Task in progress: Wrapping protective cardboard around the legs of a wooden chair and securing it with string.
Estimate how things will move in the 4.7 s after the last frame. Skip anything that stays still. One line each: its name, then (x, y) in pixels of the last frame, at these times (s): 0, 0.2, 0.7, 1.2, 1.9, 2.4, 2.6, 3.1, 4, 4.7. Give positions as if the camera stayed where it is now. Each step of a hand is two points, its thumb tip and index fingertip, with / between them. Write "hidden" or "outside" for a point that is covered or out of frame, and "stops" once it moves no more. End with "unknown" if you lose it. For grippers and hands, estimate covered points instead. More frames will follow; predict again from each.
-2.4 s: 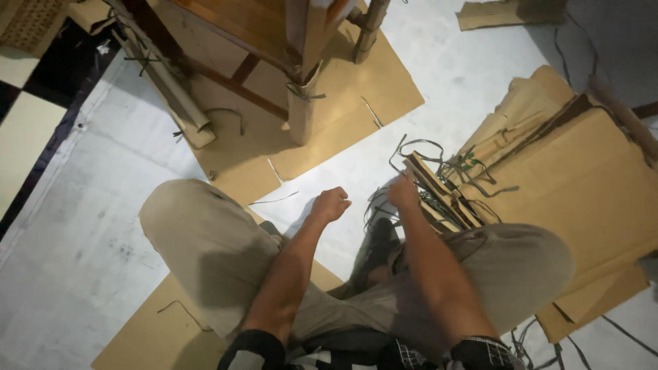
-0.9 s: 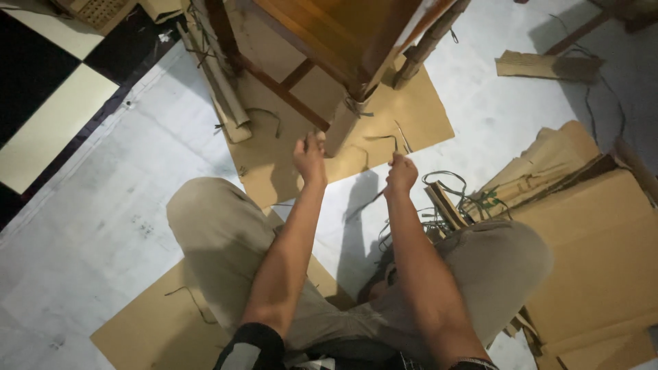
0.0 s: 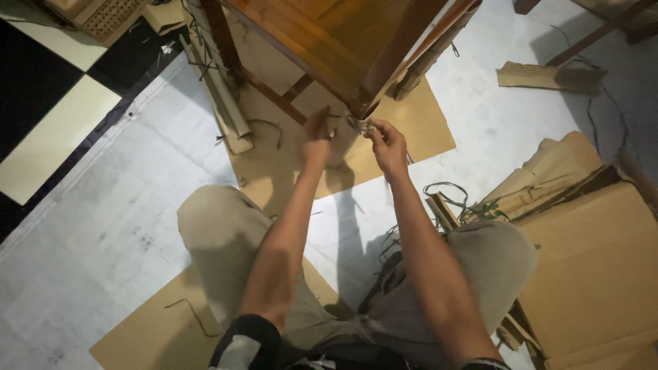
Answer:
dark flat string: (352, 120) (350, 124) (360, 147) (347, 158) (347, 160) (347, 152) (346, 153) (344, 148) stops
left hand: (323, 113)/(324, 106) (324, 125)/(326, 125) (332, 142)/(330, 140) (346, 153)/(346, 153) (347, 157)/(344, 155) (344, 158)/(345, 155) (345, 161)/(343, 161) (335, 140)/(336, 141) (342, 155)/(345, 141) (335, 151)/(332, 161)
right hand: (370, 131)/(368, 123) (371, 136)/(369, 134) (360, 146)/(361, 145) (352, 149)/(353, 151) (352, 151)/(348, 152) (353, 150)/(351, 150) (353, 154)/(350, 148) (349, 154)/(348, 152) (352, 152)/(349, 149) (360, 153)/(359, 148)

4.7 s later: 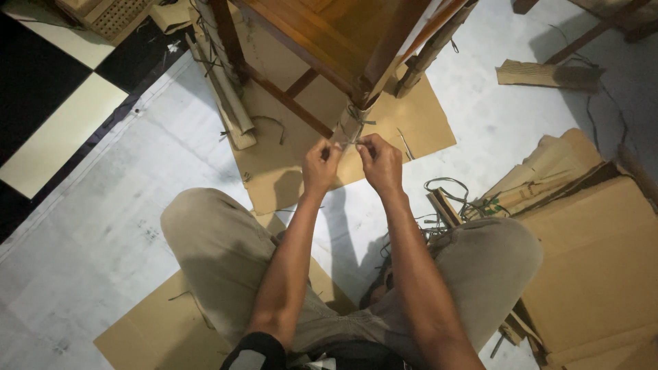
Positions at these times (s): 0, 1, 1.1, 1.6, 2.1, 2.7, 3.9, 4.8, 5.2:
left hand: (336, 147)/(334, 157) (334, 145)/(335, 154) (340, 148)/(338, 157) (346, 151)/(345, 159) (337, 137)/(345, 141) (346, 139)/(345, 141) (346, 145)/(344, 139) (338, 127)/(337, 126) (338, 126)/(328, 127)
right hand: (361, 149)/(360, 144) (370, 148)/(368, 142) (364, 151)/(363, 146) (355, 151)/(350, 141) (353, 146)/(352, 142) (351, 145)/(356, 141) (349, 149)/(345, 141) (356, 144)/(359, 140) (360, 144)/(362, 140)

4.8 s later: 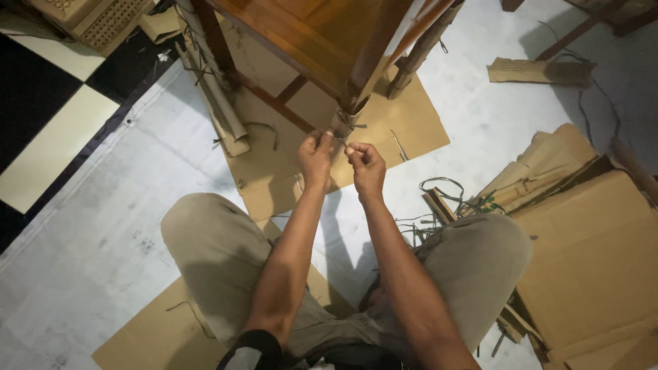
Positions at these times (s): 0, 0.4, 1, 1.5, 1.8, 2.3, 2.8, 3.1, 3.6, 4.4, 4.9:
left hand: (329, 133)/(329, 132) (330, 132)/(320, 133) (332, 138)/(330, 136) (332, 133)/(330, 132) (333, 134)/(330, 131) (341, 144)/(336, 133) (347, 155)/(346, 149) (362, 194)/(361, 194) (372, 215)/(372, 213) (366, 192)/(366, 192) (345, 178)/(343, 176)
right hand: (348, 150)/(351, 145) (352, 149)/(354, 145) (350, 152)/(353, 149) (348, 153)/(349, 154) (346, 154)/(346, 155) (343, 164)/(345, 159) (357, 187)/(358, 180) (374, 205)/(376, 201) (393, 220)/(398, 216) (367, 205)/(366, 203) (377, 205)/(379, 211)

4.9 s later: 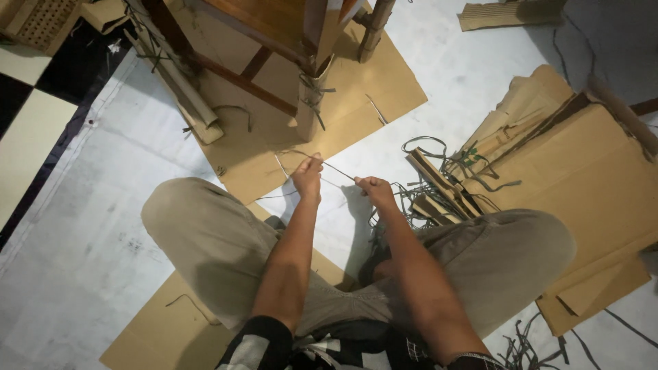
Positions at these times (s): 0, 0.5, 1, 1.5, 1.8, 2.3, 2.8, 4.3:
thin dark string: (329, 165) (323, 165) (326, 160) (324, 162) (361, 138) (322, 121) (301, 113) (306, 138)
left hand: (320, 158)/(318, 156) (316, 158)/(317, 156) (338, 164)/(337, 165) (315, 158)/(314, 158) (285, 138)/(287, 139) (290, 104)/(286, 86) (280, 114)/(286, 118) (307, 143)/(307, 141)
right hand: (356, 181)/(358, 186) (383, 176)/(383, 177) (343, 171)/(341, 175) (351, 171)/(352, 176) (372, 148)/(371, 153) (328, 108)/(326, 109) (326, 112)/(326, 114) (309, 139)/(309, 140)

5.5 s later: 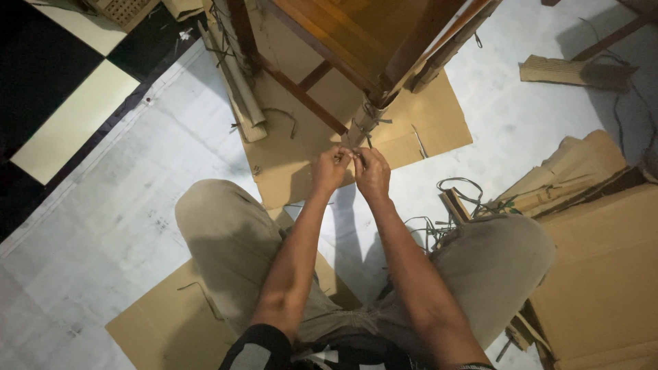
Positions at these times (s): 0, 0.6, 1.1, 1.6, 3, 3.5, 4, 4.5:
left hand: (348, 156)/(348, 155) (339, 144)/(350, 149) (353, 149)/(352, 150) (350, 161)/(352, 154) (344, 160)/(346, 159) (354, 163)/(354, 161) (355, 154)/(351, 158) (352, 152)/(350, 151)

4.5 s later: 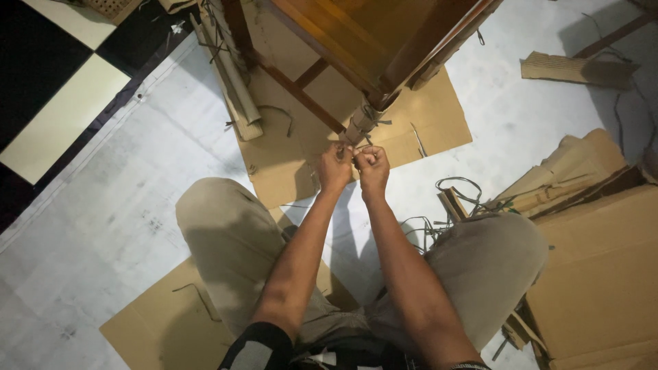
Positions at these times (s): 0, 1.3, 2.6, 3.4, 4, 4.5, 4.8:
thin dark string: (352, 150) (349, 148) (356, 149) (354, 151) (353, 150) (344, 138) (341, 139)
right hand: (356, 150)/(363, 149) (353, 152)/(352, 150) (361, 156)/(366, 156) (358, 164)/(359, 162) (356, 166)/(356, 164) (359, 187)/(360, 183) (374, 195)/(374, 191)

